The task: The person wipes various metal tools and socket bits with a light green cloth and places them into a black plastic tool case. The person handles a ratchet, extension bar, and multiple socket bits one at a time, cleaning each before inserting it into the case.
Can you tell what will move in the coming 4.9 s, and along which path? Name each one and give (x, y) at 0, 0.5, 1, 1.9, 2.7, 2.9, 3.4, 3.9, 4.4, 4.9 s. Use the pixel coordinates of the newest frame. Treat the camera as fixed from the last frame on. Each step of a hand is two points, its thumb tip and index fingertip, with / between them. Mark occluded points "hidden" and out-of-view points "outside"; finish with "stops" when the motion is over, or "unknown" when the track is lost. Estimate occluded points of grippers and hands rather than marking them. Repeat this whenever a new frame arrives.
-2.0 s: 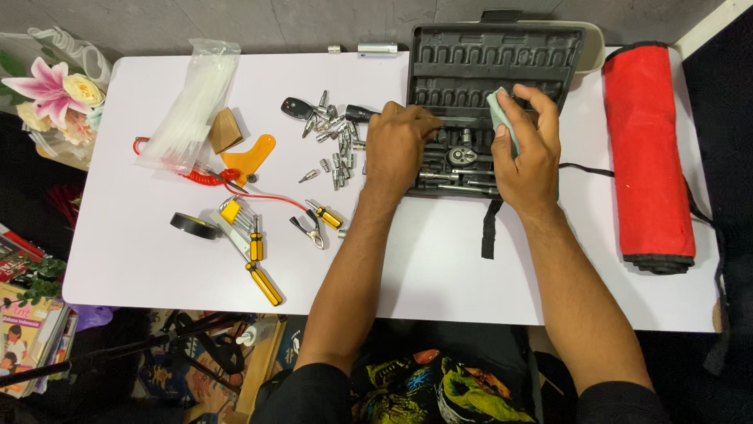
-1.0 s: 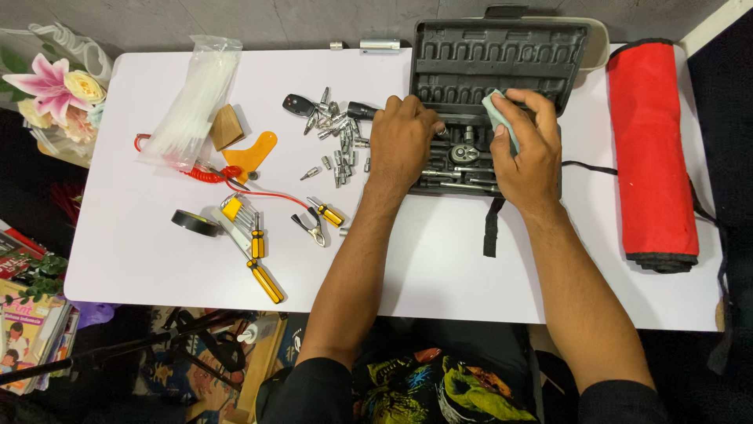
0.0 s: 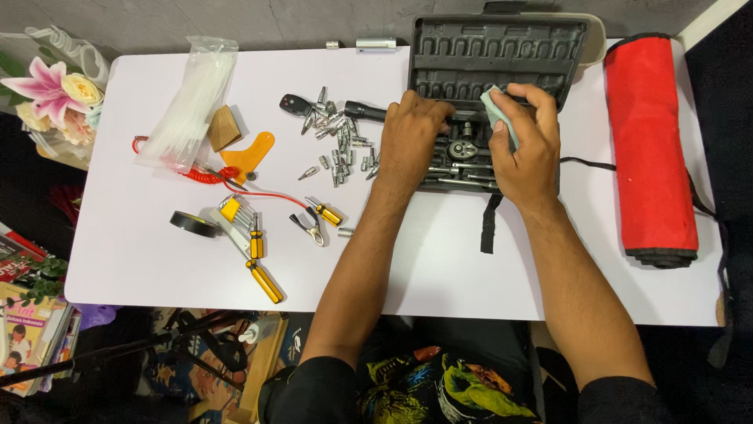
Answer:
left hand: (447, 124)/(447, 111) (444, 124)/(447, 119) (426, 128)/(430, 117) (433, 113)/(433, 105) (427, 127)/(423, 129) (430, 131)/(420, 130) (431, 116)/(428, 116) (428, 119)/(428, 120) (465, 129)/(463, 119) (463, 124)/(465, 119)
right hand: (500, 123)/(493, 95) (499, 124)/(492, 96) (501, 124)/(494, 97) (500, 126)/(493, 97) (505, 132)/(494, 104) (510, 132)/(493, 107) (507, 134)/(491, 109) (510, 131)/(495, 108) (519, 125)/(506, 97) (521, 123)/(511, 94)

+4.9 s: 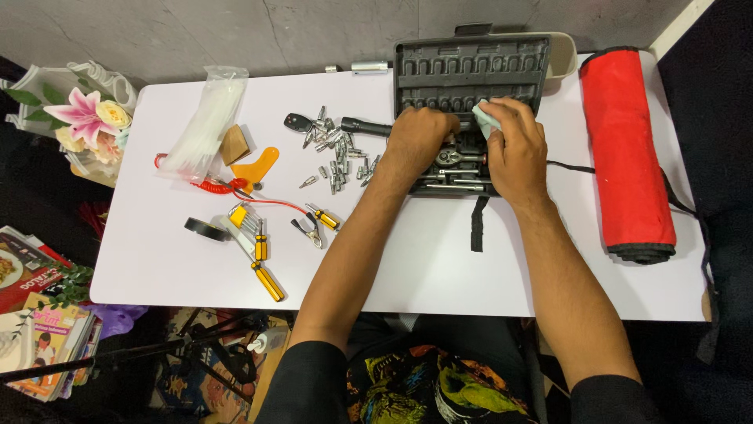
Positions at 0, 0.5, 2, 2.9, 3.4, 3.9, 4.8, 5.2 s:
light green cloth: (485, 120) (488, 122) (455, 147) (480, 138) (476, 135) (499, 124) (522, 120) (498, 128)
small chrome socket: hidden hidden hidden hidden hidden hidden (370, 155) (459, 126)
left hand: (449, 137)/(451, 132) (448, 134)/(453, 137) (332, 160)/(333, 148) (353, 201)/(348, 191) (346, 173)/(347, 165) (332, 159)/(335, 152) (369, 157)/(369, 147) (458, 136)/(455, 120)
right hand: (497, 132)/(485, 106) (497, 130)/(486, 108) (457, 148)/(459, 114) (479, 136)/(485, 108) (476, 137)/(485, 109) (500, 123)/(507, 97) (525, 118)/(534, 93) (499, 133)/(507, 106)

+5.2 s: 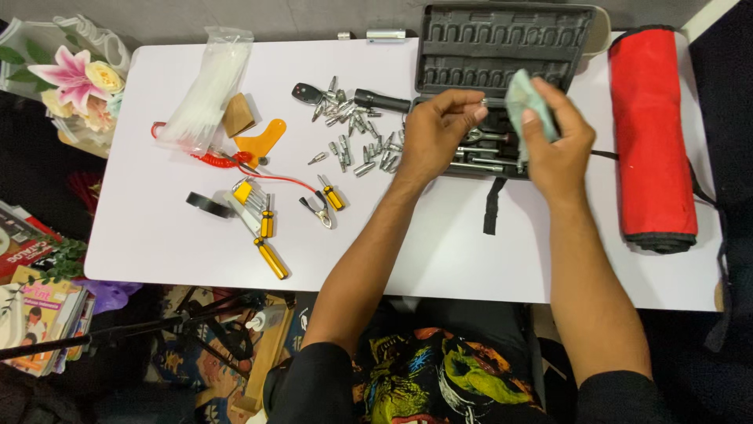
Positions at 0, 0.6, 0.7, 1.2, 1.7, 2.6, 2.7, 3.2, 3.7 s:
light green cloth: (526, 108) (505, 129) (495, 127) (507, 138) (508, 139) (532, 137) (570, 120) (601, 104) (607, 104)
small chrome socket: (484, 104) (474, 118) (472, 118) (478, 126) (484, 127) (499, 125) (487, 114) (495, 118) (522, 117)
left hand: (482, 114)/(480, 98) (467, 122)/(473, 103) (466, 122)/(471, 104) (468, 126)/(472, 122) (470, 126)/(475, 121) (491, 125)/(491, 124) (478, 116)/(475, 120) (493, 124)/(494, 112) (526, 107)/(525, 101)
right hand: (527, 113)/(538, 85) (503, 133)/(505, 110) (497, 138)/(493, 117) (486, 136)/(502, 118) (486, 137)/(503, 118) (531, 141)/(523, 120) (570, 124)/(565, 101) (602, 111)/(609, 88) (609, 112)/(616, 89)

